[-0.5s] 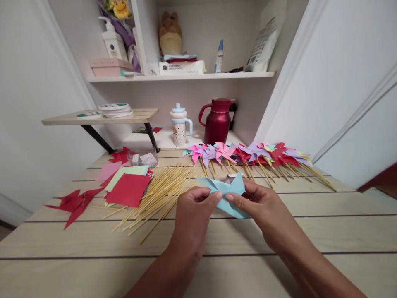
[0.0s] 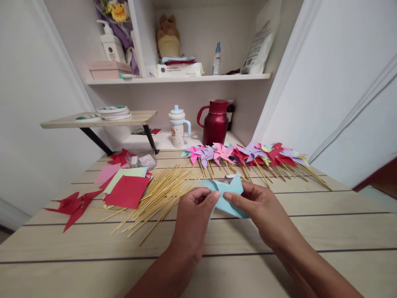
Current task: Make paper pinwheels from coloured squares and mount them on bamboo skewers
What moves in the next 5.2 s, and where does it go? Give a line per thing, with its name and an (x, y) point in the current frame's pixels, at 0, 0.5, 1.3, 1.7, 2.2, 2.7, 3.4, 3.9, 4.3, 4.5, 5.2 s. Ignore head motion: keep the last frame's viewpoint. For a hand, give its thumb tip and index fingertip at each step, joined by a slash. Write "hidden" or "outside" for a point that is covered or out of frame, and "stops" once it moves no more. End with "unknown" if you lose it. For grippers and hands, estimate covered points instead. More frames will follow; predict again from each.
light blue paper pinwheel: (223, 195) (224, 195) (221, 196) (222, 196) (218, 192) (193, 181) (196, 181) (197, 182) (196, 182) (197, 182) (203, 185)
metal thumbtack: hidden hidden hidden hidden hidden (217, 208) (217, 208) (217, 208) (217, 209) (217, 209) (231, 189)
left hand: (221, 192)/(220, 198) (225, 195)/(219, 195) (222, 194)/(217, 201) (224, 194)/(218, 198) (214, 191)/(209, 195) (196, 180)/(190, 184) (197, 182)/(193, 187) (199, 182)/(194, 186) (199, 183)/(194, 190) (200, 183)/(195, 190) (202, 184)/(197, 190)
right hand: (224, 192)/(224, 195) (225, 192)/(224, 193) (222, 193)/(222, 195) (223, 192)/(224, 195) (227, 186)/(225, 190) (220, 198)/(225, 208) (218, 208)/(216, 209) (216, 206)/(219, 210) (218, 208)/(218, 211) (217, 208)/(219, 210) (230, 187)/(232, 188)

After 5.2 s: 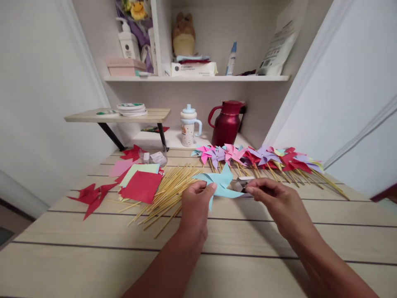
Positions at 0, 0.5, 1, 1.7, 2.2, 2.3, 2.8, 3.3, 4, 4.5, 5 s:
light blue paper pinwheel: (219, 184) (231, 187) (236, 193) (237, 193) (238, 192) (238, 191) (242, 194) (245, 194) (256, 205) (258, 210) (261, 213)
metal thumbtack: (244, 190) (241, 192) (237, 195) (236, 196) (237, 197) (237, 196) (238, 197) (238, 197) hidden hidden hidden
left hand: (218, 183)/(212, 189) (226, 186)/(221, 191) (233, 190)/(228, 194) (232, 192)/(230, 195) (232, 194)/(233, 197) (233, 193)/(234, 196) (233, 194)/(238, 196) (235, 195)/(239, 197) (234, 201)/(249, 199) (243, 202)/(255, 202) (243, 201)/(256, 203)
right hand: (245, 188)/(246, 189) (246, 192)/(246, 196) (241, 194)/(242, 197) (241, 196)/(241, 199) (241, 195)/(241, 199) (241, 195)/(241, 198) (244, 194)/(244, 197) (247, 194)/(258, 180) (257, 200)/(255, 199) (263, 205)/(260, 205) (266, 205)/(263, 205)

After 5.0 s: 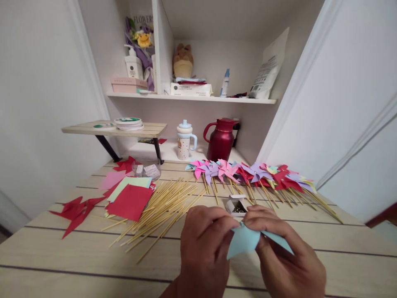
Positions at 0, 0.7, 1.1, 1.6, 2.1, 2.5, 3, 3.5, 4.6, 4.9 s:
light blue paper pinwheel: (247, 239) (258, 248) (242, 222) (247, 233) (257, 250) (246, 236) (251, 242) (256, 253) (248, 239) (234, 215)
left hand: (228, 225)/(241, 228) (235, 230)/(249, 236) (227, 217)/(233, 221) (230, 222)/(243, 229) (235, 234)/(248, 237) (227, 221)/(238, 227) (233, 225)/(246, 232) (237, 234)/(250, 240) (234, 228)/(246, 230) (240, 224)/(219, 191)
right hand: (253, 230)/(249, 231) (262, 240)/(254, 237) (245, 218)/(249, 204) (248, 222)/(248, 218) (251, 226)/(259, 213) (248, 227)/(251, 214) (250, 225)/(252, 225) (252, 235)/(254, 240) (251, 233)/(249, 235) (234, 213)/(237, 213)

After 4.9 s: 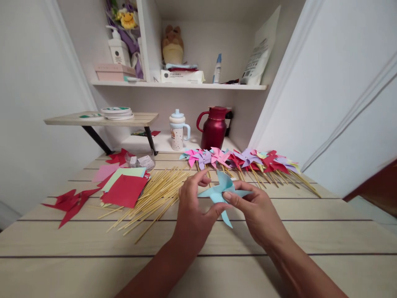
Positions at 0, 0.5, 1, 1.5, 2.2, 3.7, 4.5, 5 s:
light blue paper pinwheel: (223, 194) (228, 188) (240, 184) (237, 183) (241, 182) (237, 185) (246, 182) (232, 208)
bamboo skewer: hidden hidden hidden hidden hidden hidden (194, 183) (198, 193)
left hand: (228, 201)/(208, 173) (211, 185)/(210, 184) (206, 185)/(213, 190) (189, 181)/(199, 188) (110, 184)/(118, 183) (177, 185)/(181, 190) (197, 185)/(201, 183) (194, 194)/(201, 191)
right hand: (223, 192)/(226, 192) (231, 189)/(234, 187) (237, 185)/(243, 183) (235, 185)/(243, 181) (239, 187)/(245, 181) (239, 187)/(240, 184) (243, 185)/(244, 183) (241, 206)/(234, 206)

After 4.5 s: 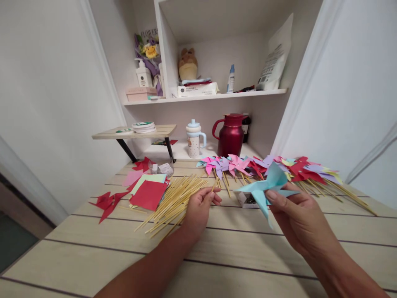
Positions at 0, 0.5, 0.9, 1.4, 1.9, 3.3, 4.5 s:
light blue paper pinwheel: (268, 190) (252, 215) (247, 231) (250, 229) (253, 228) (252, 221) (254, 226)
bamboo skewer: (213, 190) (217, 200) (217, 201) (226, 210) (229, 210) (245, 209) (235, 210)
left hand: (215, 192)/(219, 189) (213, 200)/(220, 197) (218, 202)/(222, 202) (222, 217)/(231, 212) (226, 214)/(238, 216) (223, 209)/(233, 214) (224, 208)/(234, 208)
right hand: (265, 193)/(267, 190) (263, 214)/(255, 212) (261, 222)/(248, 221) (263, 222)/(250, 218) stops

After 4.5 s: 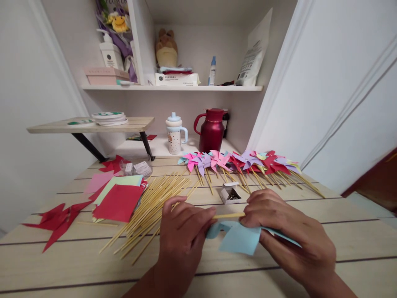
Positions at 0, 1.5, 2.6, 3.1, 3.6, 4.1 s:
light blue paper pinwheel: (243, 235) (242, 235) (249, 236) (246, 232) (253, 233) (253, 244)
bamboo skewer: (222, 217) (222, 217) (226, 223) (225, 222) (226, 224) (229, 231)
left hand: (209, 216)/(220, 215) (207, 221)/(221, 214) (199, 233)/(217, 218) (207, 227)/(218, 217) (206, 230)/(217, 220) (208, 233)/(220, 226)
right hand: (253, 226)/(243, 228) (252, 226)/(244, 226) (257, 222)/(257, 211) (256, 225)/(250, 228) (254, 232)/(257, 219) (263, 234)/(253, 228)

